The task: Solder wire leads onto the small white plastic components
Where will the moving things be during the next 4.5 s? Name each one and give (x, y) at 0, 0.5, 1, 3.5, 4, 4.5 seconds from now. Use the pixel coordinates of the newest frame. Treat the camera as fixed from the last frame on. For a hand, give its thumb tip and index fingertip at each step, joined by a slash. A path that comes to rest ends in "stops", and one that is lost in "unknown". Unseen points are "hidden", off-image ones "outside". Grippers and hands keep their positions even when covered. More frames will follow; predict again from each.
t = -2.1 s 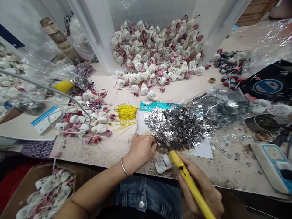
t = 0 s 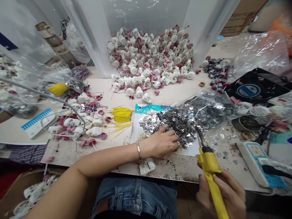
yellow soldering iron: (212, 176) (169, 155) (165, 158) (174, 183) (174, 182) hidden
left hand: (172, 149)/(174, 150) (128, 130)/(128, 132) (124, 123)/(126, 124) (150, 147)/(149, 151) (150, 147)/(150, 150) (150, 147)/(150, 146)
right hand: (198, 172)/(208, 178) (168, 156)/(163, 152) (163, 158)/(159, 159) (180, 193)/(175, 185) (180, 192)/(175, 185) unknown

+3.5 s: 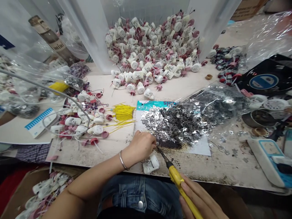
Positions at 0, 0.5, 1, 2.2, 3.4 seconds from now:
yellow soldering iron: (180, 182) (180, 182) hidden (176, 150) (163, 153)
white plastic component with pink cap: (151, 164) (151, 164) (151, 164) (156, 150) (149, 146)
left hand: (153, 145)/(153, 149) (153, 145)/(153, 148) (153, 145)/(153, 144) (137, 151)/(137, 152) (144, 151)/(147, 152)

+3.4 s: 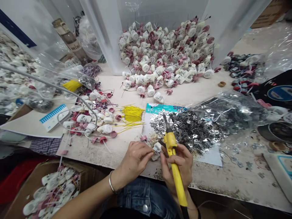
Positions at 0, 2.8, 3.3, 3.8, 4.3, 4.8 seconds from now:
yellow soldering iron: (173, 158) hidden hidden (189, 178) (170, 159) (176, 164)
white plastic component with pink cap: (157, 150) (155, 149) (155, 149) (154, 149) (151, 156) hidden
left hand: (153, 154)/(156, 155) (149, 156)/(150, 158) (148, 155)/(150, 159) (148, 155)/(149, 160) (153, 168)/(151, 148) (79, 184)/(80, 175)

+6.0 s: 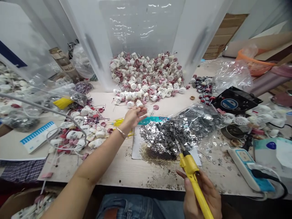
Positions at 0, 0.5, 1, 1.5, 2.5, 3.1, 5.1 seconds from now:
yellow soldering iron: (192, 175) (173, 168) (168, 168) (172, 168) (175, 162) (168, 162) hidden
white plastic component with pink cap: (140, 106) (157, 166) (157, 164) (157, 163) (158, 163) (156, 160) (155, 157)
left hand: (142, 110)/(146, 109) (146, 163)/(147, 162) (135, 166)/(139, 169) (137, 160)/(137, 161) (144, 168)/(142, 175) (141, 163)/(138, 159) (149, 164)/(150, 170)
right hand: (185, 178)/(195, 175) (161, 166)/(168, 172) (164, 168)/(165, 172) (164, 168)/(166, 172) (165, 164)/(171, 169) (163, 163)/(163, 164) unknown

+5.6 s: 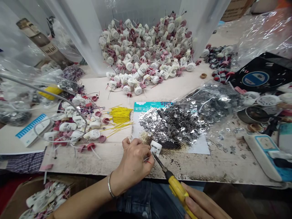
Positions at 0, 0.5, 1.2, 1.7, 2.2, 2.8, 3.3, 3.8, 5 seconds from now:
yellow soldering iron: hidden (195, 182) (173, 165) (183, 169) (185, 172) (186, 177) (187, 175) (189, 184) (171, 169)
white plastic component with pink cap: (156, 148) (156, 149) (154, 159) (156, 160) stops
left hand: (150, 155)/(150, 161) (150, 155)/(151, 159) (151, 144)/(152, 148) (148, 145)/(149, 150) (153, 142)/(154, 144) (155, 138)/(155, 143) (155, 138)/(154, 144) (154, 142)/(153, 148) (153, 142)/(152, 149)

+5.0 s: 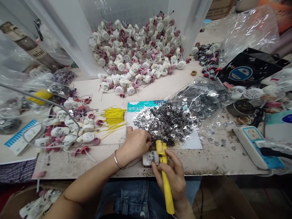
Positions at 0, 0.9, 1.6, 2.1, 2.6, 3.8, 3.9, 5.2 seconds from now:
yellow soldering iron: (164, 166) (156, 146) (172, 159) (175, 163) (176, 165) (172, 179) (176, 182) (171, 166)
white plastic component with pink cap: (151, 159) (145, 156) stops
left hand: (147, 141)/(146, 148) (138, 143)/(140, 147) (123, 124)/(124, 124) (142, 136)/(142, 138) (130, 126)/(132, 129) (149, 140)/(148, 147) (149, 140)/(148, 147) (135, 166)/(136, 168)
right hand: (157, 165)/(157, 168) (156, 151)/(149, 145) (166, 158)/(162, 158) (170, 162)/(166, 163) (172, 167)/(175, 165) (178, 192)/(173, 183) (181, 193)/(177, 187) (162, 165)/(165, 176)

